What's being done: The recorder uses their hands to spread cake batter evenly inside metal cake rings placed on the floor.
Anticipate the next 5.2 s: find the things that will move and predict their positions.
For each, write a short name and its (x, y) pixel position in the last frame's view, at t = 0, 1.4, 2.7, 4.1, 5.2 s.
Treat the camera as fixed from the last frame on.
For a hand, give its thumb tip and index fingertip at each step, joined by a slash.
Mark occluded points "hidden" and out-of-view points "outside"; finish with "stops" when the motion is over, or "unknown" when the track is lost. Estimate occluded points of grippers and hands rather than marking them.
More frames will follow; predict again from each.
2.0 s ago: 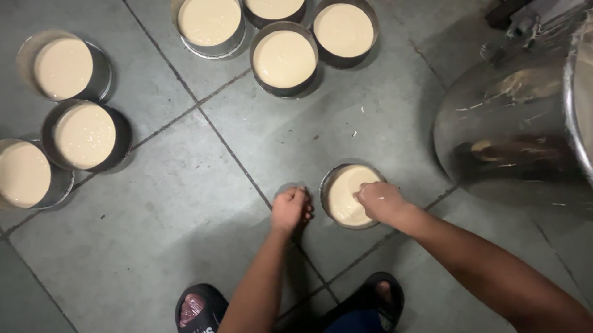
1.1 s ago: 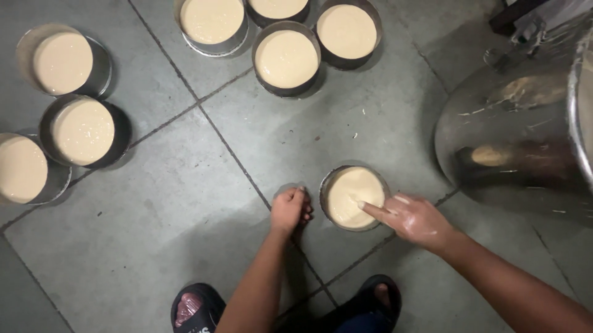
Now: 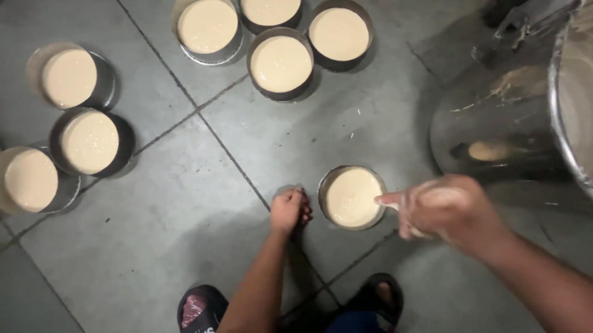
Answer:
dark metal cake ring with batter: (352, 197) (344, 194) (341, 204) (357, 212) (356, 207)
left hand: (300, 189)/(306, 202) (322, 180)/(331, 163) (329, 186)/(341, 171) (331, 194)/(319, 196) (329, 220)/(325, 225)
right hand: (413, 217)/(434, 231) (337, 211)/(339, 192) (382, 228)/(371, 217) (355, 230)/(350, 213) (359, 228)/(353, 208)

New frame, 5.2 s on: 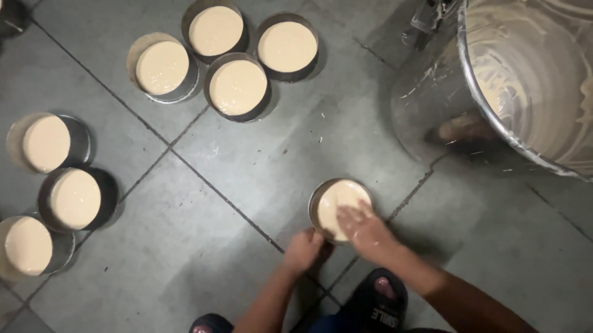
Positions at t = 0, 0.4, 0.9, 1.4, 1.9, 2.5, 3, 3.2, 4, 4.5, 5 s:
left hand: (320, 229)/(319, 234) (313, 209)/(305, 214) (323, 237)/(321, 239) (314, 224)/(309, 228) (319, 217)/(311, 219) (329, 241)/(324, 245) (321, 229)/(320, 233) (329, 239)/(331, 251) (306, 213)/(312, 233) stops
right hand: (350, 229)/(339, 212) (346, 231)/(334, 212) (338, 221)/(327, 202) (353, 220)/(342, 198) (353, 235)/(344, 215) (347, 223)/(340, 203) (346, 224)/(338, 205) (342, 220)/(332, 198) (354, 221)/(346, 198) (358, 232)/(349, 211) (360, 239)/(353, 217)

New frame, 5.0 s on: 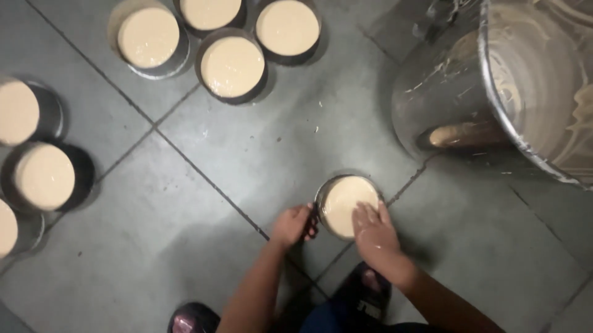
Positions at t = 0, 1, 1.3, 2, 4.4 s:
dark metal cake ring with batter: (349, 206) (348, 205) (349, 206) (351, 205) (41, 100)
silver metal cake ring with batter: (149, 39) (149, 39) (149, 39) (149, 39) (125, 34)
left hand: (309, 204)/(313, 223) (308, 204)/(311, 223) (309, 205)/(311, 224) (309, 206)/(312, 224) (118, 73)/(116, 79)
right hand: (360, 233)/(354, 211) (365, 213)/(363, 209) (365, 217)/(351, 210) (368, 218)/(351, 209) unknown

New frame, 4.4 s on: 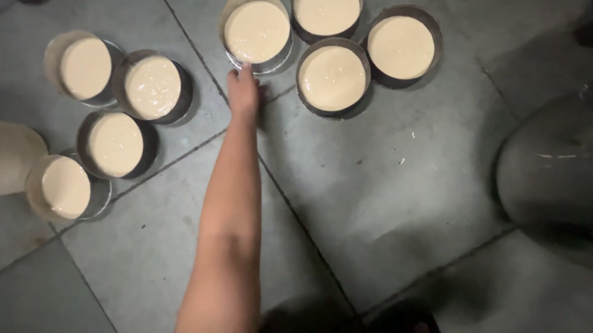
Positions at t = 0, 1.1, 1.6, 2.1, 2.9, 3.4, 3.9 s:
silver metal cake ring with batter: (257, 33) (289, 89) (315, 106) (349, 127) (325, 122) stops
left hand: (245, 68)/(239, 72) (265, 113)/(271, 120) unknown

